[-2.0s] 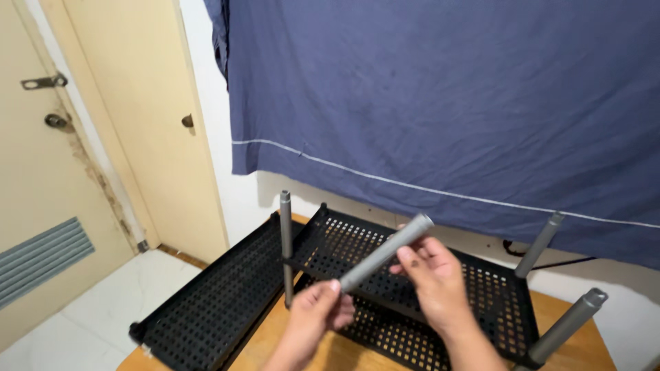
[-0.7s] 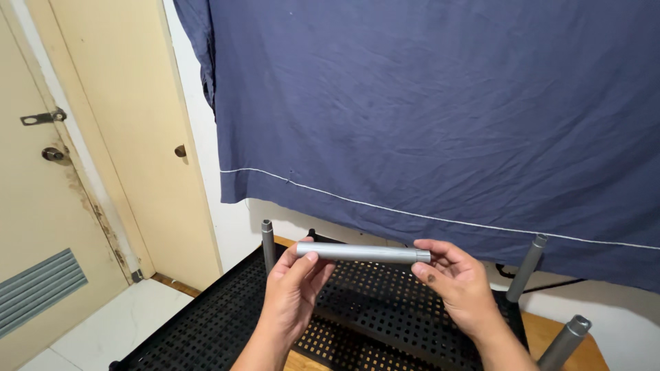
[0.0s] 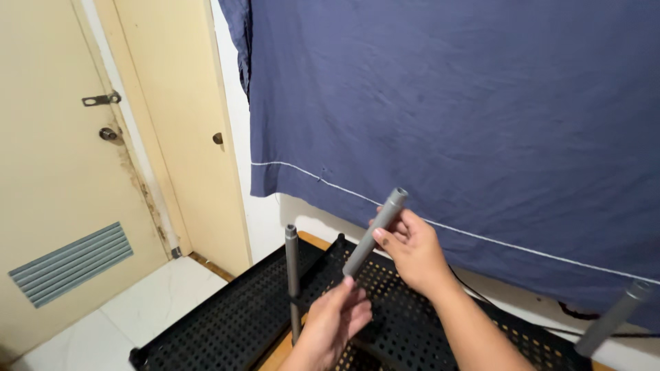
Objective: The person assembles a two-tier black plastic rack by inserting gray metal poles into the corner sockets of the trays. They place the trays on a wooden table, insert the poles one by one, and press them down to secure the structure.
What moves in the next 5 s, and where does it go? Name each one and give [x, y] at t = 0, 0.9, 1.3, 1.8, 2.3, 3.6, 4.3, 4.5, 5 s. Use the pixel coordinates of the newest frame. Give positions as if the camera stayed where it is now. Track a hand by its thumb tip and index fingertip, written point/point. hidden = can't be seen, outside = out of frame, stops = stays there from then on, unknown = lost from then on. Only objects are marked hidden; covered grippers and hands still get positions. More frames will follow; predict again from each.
gray metal pole: [374, 233] [344, 201] [341, 207] stops
left hand: [347, 281]/[359, 290] [328, 245]/[323, 238] [323, 254]/[326, 243] stops
right hand: [377, 231]/[378, 216] [340, 199]/[343, 191] [338, 206]/[342, 198] [334, 207]/[343, 201] [336, 201]/[348, 196] [332, 199]/[349, 196] [329, 190]/[343, 185] [328, 189]/[348, 187] [338, 194]/[339, 187]

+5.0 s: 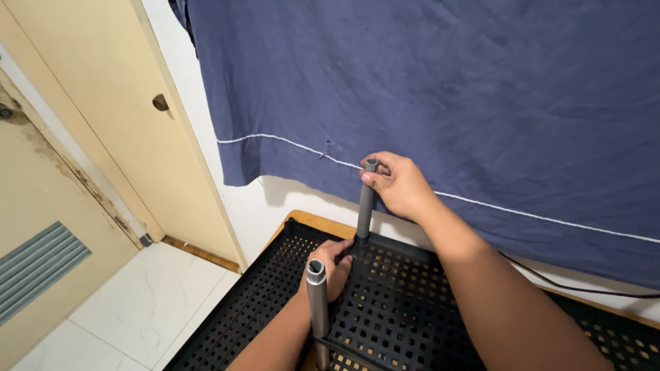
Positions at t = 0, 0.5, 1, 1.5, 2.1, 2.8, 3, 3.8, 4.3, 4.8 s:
right hand: [364, 176]/[362, 164] [355, 172]/[380, 170] [363, 174]/[362, 164] [354, 171]/[376, 169] [363, 180]/[370, 168] [365, 180]/[361, 167] [359, 181]/[367, 168] [352, 146]/[357, 165] [371, 136]/[364, 166] [355, 146]/[349, 158]

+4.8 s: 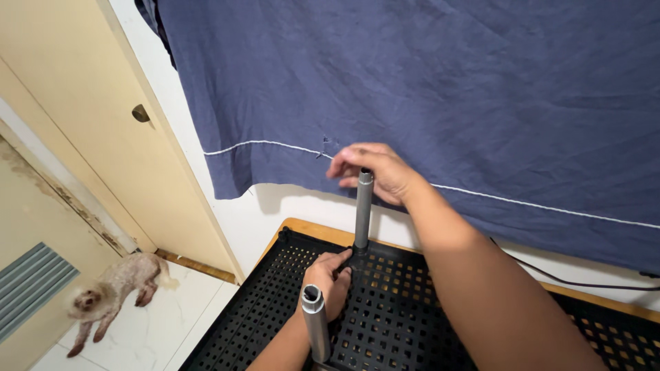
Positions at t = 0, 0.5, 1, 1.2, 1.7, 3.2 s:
right hand: [346, 152]/[341, 165] [361, 140]/[358, 172] [341, 151]/[342, 165] [339, 147]/[351, 170] [367, 144]/[363, 174] [344, 160]/[343, 173]

